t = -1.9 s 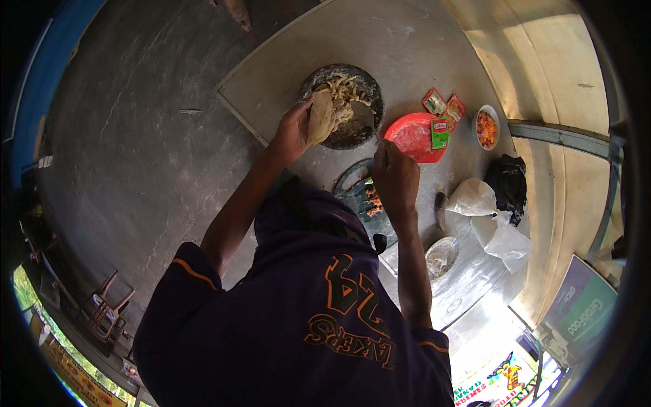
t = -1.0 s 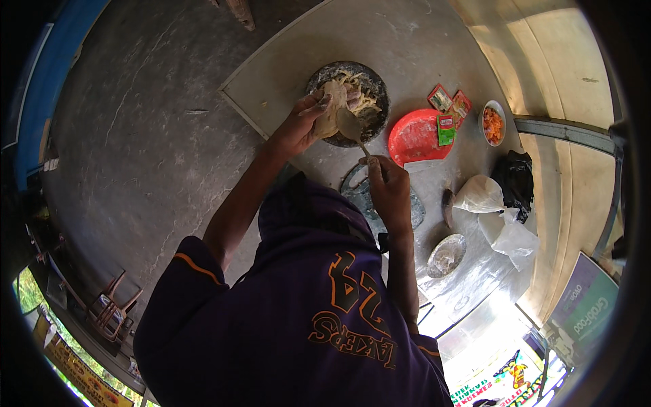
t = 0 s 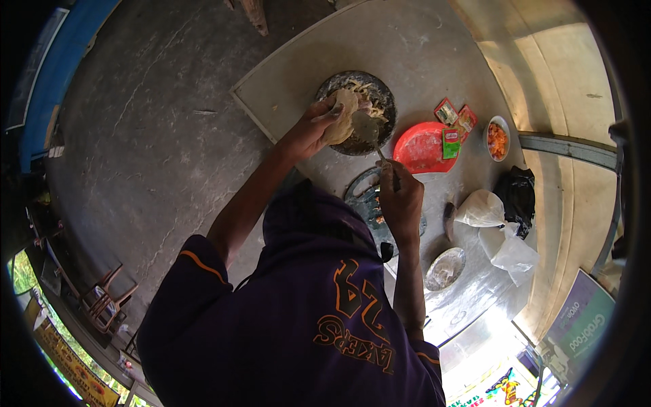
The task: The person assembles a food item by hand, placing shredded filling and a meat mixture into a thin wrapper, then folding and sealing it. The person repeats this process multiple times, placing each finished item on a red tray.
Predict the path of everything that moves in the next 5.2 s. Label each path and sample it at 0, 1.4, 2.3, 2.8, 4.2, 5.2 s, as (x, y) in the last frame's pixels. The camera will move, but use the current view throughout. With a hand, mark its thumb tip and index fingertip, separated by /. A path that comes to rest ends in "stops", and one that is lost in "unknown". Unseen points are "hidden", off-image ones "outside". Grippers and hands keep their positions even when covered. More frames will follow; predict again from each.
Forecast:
folded dough wrapper: (342, 115) (324, 98) (386, 84) (376, 92) (386, 115) (412, 120)
metal spoon: (372, 138) (386, 130) (414, 108) (409, 123) (412, 177) (430, 187)
left hand: (341, 104)/(353, 100) (313, 76)/(331, 83) (382, 60)/(402, 62) (372, 65)/(395, 71) (378, 90)/(395, 74) (414, 92)/(430, 90)
right hand: (385, 168)/(385, 163) (398, 156)/(398, 158) (422, 152)/(423, 143) (421, 162)/(419, 154) (411, 213)/(415, 207) (423, 228)/(429, 221)

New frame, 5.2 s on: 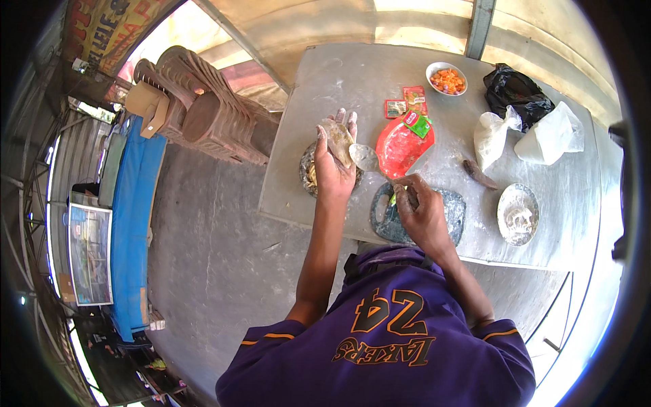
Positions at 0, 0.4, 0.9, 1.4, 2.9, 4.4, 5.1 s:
folded dough wrapper: (338, 141) (307, 158) (291, 163) (294, 180) (316, 182) (307, 179) (300, 176)
metal spoon: (373, 165) (353, 172) (328, 186) (344, 176) (338, 179) (328, 183) (345, 181)
left hand: (316, 128)/(332, 115) (285, 143)/(298, 122) (262, 154)/(278, 134) (275, 168)/(292, 159) (312, 172)/(323, 173) (297, 167)/(310, 166) (293, 170)/(302, 166)
right hand: (401, 195)/(402, 186) (383, 195)/(380, 193) (347, 207)/(343, 214) (359, 196)/(356, 202) (346, 195)/(351, 193) (341, 193)/(347, 188) (362, 191)/(366, 188)

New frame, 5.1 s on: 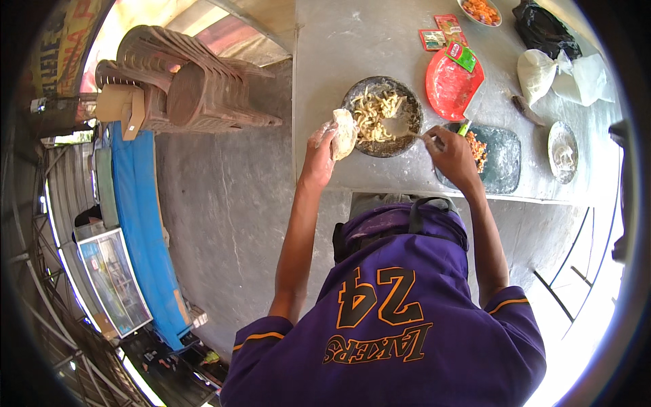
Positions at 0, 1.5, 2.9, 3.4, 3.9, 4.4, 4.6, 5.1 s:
folded dough wrapper: (344, 133) (358, 139) (360, 129) (361, 140) (358, 138) stops
metal spoon: (404, 130) (386, 130) (385, 147) (416, 123) (417, 103) (375, 118) (372, 125) (395, 137)
left hand: (335, 127)/(342, 120) (332, 109)/(364, 119) (342, 121)/(359, 118) (355, 132)/(360, 128) (352, 133)/(355, 126) (328, 122)/(350, 115) stops
right hand: (428, 141)/(429, 137) (421, 143)/(416, 130) (412, 155)/(406, 163) (439, 128)/(438, 124) (444, 105)/(437, 101) (414, 119)/(406, 110) (412, 125)/(404, 118) (429, 140)/(425, 134)

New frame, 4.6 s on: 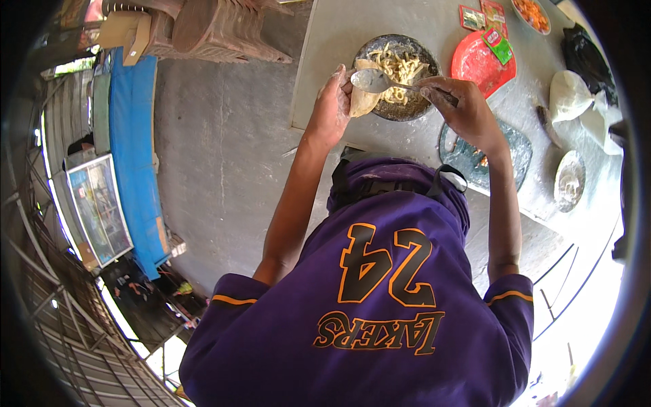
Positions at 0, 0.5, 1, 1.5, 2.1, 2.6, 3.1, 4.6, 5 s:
folded dough wrapper: (364, 90) (364, 89) (362, 95) (366, 98) (368, 99) (363, 96) (361, 101) (384, 78) (384, 74)
metal spoon: (386, 83) (407, 102) (402, 107) (411, 104) (404, 108) (435, 93) (429, 89) (411, 80) (413, 84)
left hand: (337, 66)/(362, 67) (339, 67)/(364, 70) (348, 81)/(359, 77) (350, 82)/(362, 80) (354, 83)/(368, 81) (359, 89)/(361, 82) (354, 92)/(360, 85) (355, 61)/(380, 61) (350, 52)/(378, 58)
right hand: (430, 95)/(423, 86) (443, 116)/(440, 108) (436, 122)/(432, 113) (442, 124)/(439, 117) (431, 123)/(430, 116) (457, 110)/(455, 109) (445, 106)/(446, 111) (440, 121)/(433, 95) (448, 129)/(431, 98)

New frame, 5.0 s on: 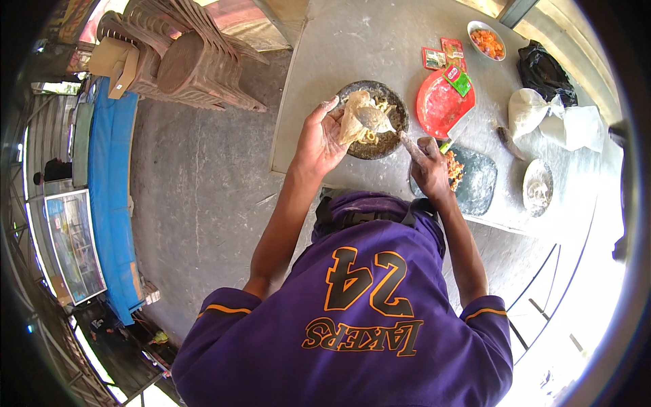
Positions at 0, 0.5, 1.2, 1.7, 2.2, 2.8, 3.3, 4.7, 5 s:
folded dough wrapper: (358, 116) (355, 110) (356, 140) (359, 146) (344, 134) (307, 65) (341, 86) (394, 153) (377, 169)
metal spoon: (382, 124) (418, 110) (397, 136) (390, 144) (404, 118) (396, 131) (395, 133) (404, 139) (404, 139)
left hand: (329, 97)/(353, 102) (330, 91)/(347, 93) (345, 108)/(364, 118) (358, 110)/(376, 125) (338, 111)/(355, 118) (277, 38)/(332, 56) (312, 68)/(340, 65) (379, 161)/(378, 140) (368, 183)/(365, 164)
right hand: (417, 161)/(400, 135) (434, 152)/(428, 128) (439, 148)/(428, 132) (432, 144)/(421, 132) (441, 130)/(433, 119) (412, 140)/(411, 137) (409, 140)/(412, 130) (404, 168)/(402, 146) (388, 184)/(385, 162)

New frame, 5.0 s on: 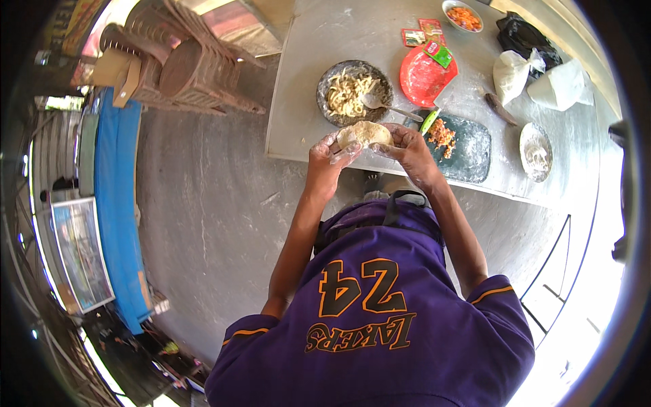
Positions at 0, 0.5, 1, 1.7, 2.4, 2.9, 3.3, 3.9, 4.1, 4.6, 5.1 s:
folded dough wrapper: (364, 134) (360, 208) (376, 239) (431, 197) (461, 140) (432, 85) (428, 73) (427, 75) (428, 72) (427, 75) (433, 65)
left hand: (356, 148)/(353, 131) (320, 217)/(352, 186) (342, 243)/(370, 212) (402, 199)/(427, 173) (435, 122)/(450, 125) (411, 64)/(418, 77) (416, 68)/(412, 70) (408, 83)/(411, 74) (412, 83)/(414, 73) (413, 84)/(413, 74) (425, 77)/(425, 58)
right hand: (377, 147)/(372, 128) (377, 209)/(373, 187) (403, 241)/(396, 233) (441, 204)/(443, 188) (478, 135)/(462, 134) (454, 86)/(439, 88) (441, 75)/(439, 78) (439, 105)/(451, 100) (435, 100)/(445, 89) (432, 93)/(439, 80) (463, 101)/(467, 92)

